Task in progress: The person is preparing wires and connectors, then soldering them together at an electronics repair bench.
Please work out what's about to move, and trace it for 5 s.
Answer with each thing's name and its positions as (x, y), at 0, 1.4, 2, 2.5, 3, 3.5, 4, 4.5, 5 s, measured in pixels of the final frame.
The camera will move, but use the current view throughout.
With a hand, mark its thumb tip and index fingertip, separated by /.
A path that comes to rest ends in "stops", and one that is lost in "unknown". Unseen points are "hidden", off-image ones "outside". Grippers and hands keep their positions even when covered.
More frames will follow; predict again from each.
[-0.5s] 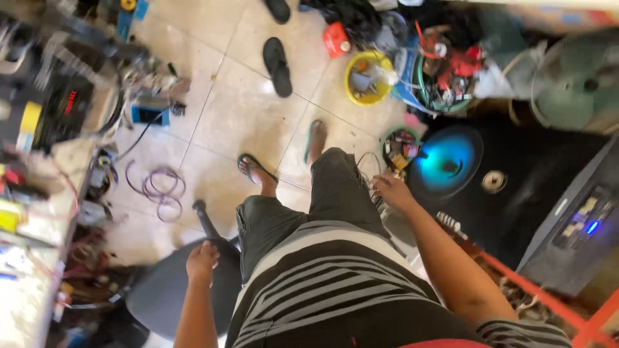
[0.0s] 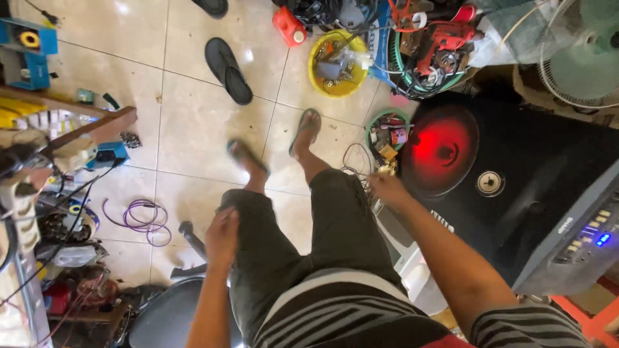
red lighter: hidden hidden hidden hidden hidden (395, 115) (396, 120) (424, 135) (422, 116)
long flat metal strip: hidden hidden (345, 63) (353, 54) (352, 64) (350, 75) stops
orange plastic tool: (324, 53) (324, 53) (327, 59) (330, 63) (327, 71) (324, 79) (321, 86) stops
gray-blue square pad: (329, 71) (344, 87) (333, 102) stops
left hand: (233, 218)/(232, 213) (310, 68)/(308, 64) (311, 82)/(308, 73) (309, 81)/(306, 71) (313, 79)/(309, 70) (325, 77)/(320, 69) (324, 81)/(320, 75) (327, 83)/(321, 76) (345, 92)/(342, 83)
right hand: (367, 179)/(370, 180) (352, 77)/(349, 76) (346, 82)/(325, 70) (339, 74)/(326, 64) (329, 39)/(329, 35) (329, 81)/(326, 74) (395, 129)/(395, 121) (420, 130)/(423, 131) (437, 114)/(418, 112)

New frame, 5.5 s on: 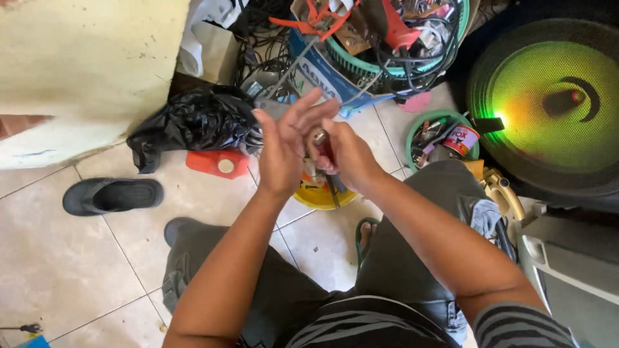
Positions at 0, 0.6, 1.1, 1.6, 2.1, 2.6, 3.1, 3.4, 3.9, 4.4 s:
red lighter: (322, 147) (276, 151) (288, 172) (293, 172) (327, 155) (423, 140) (367, 141) (294, 169) (278, 184) (283, 181)
small tube-shaped tool with green and black tip: hidden hidden (447, 121) (432, 121) (477, 111) (463, 140) (389, 145) (311, 168) (292, 173) (297, 170)
small yellow-orange box: (473, 169) (473, 169) (473, 169) (473, 169) (473, 169) (473, 169) (473, 169) (469, 168) (491, 158) (506, 153)
left hand: (251, 116)/(319, 89) (284, 151)/(285, 144) (294, 170)/(293, 167) (301, 168)/(299, 167) (344, 156)/(338, 154) (443, 145)/(444, 140) (383, 150)/(381, 149) (310, 175)/(308, 173) (290, 187)/(290, 186) (296, 184)/(296, 184)
right hand: (320, 125)/(316, 158) (458, 159)/(462, 131) (445, 182)/(450, 155) (435, 117)/(449, 111) (486, 114)/(491, 108) (467, 148)/(471, 138) (444, 155)/(443, 147) (451, 178)/(478, 150) (491, 159)/(502, 149) (507, 155)/(508, 145)

